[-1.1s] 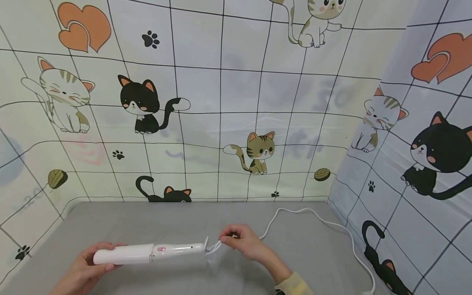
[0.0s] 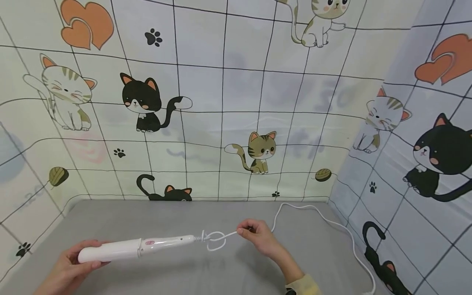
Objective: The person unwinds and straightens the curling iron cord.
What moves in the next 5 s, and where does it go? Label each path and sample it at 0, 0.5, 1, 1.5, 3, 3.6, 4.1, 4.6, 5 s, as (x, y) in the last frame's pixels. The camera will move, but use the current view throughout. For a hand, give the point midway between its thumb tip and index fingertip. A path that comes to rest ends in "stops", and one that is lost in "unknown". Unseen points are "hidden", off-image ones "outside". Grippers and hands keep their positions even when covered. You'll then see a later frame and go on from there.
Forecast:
white curling iron with cord: (138, 248) (132, 247) (132, 243) (132, 242) (130, 241) (128, 244) (110, 249) (103, 244) (114, 243)
left hand: (102, 254) (96, 253) (95, 251) (97, 250) (94, 249) (92, 251) (70, 254) (64, 255) (75, 252)
right hand: (240, 232) (246, 229) (248, 229) (237, 232) (226, 237) (240, 229) (258, 220) (248, 227) (235, 227)

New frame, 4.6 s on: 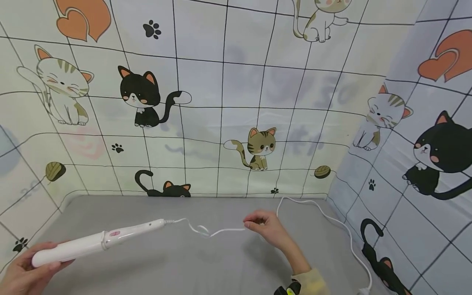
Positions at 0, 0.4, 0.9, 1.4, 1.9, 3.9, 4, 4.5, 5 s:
white curling iron with cord: (102, 240) (113, 239) (117, 233) (116, 231) (97, 226) hidden (100, 231) stops
left hand: (62, 251) (73, 248) (77, 244) (77, 240) (56, 231) unknown
right hand: (247, 224) (234, 224) (207, 235) (206, 238) (214, 233) (262, 230) (267, 226) (272, 223) (272, 228)

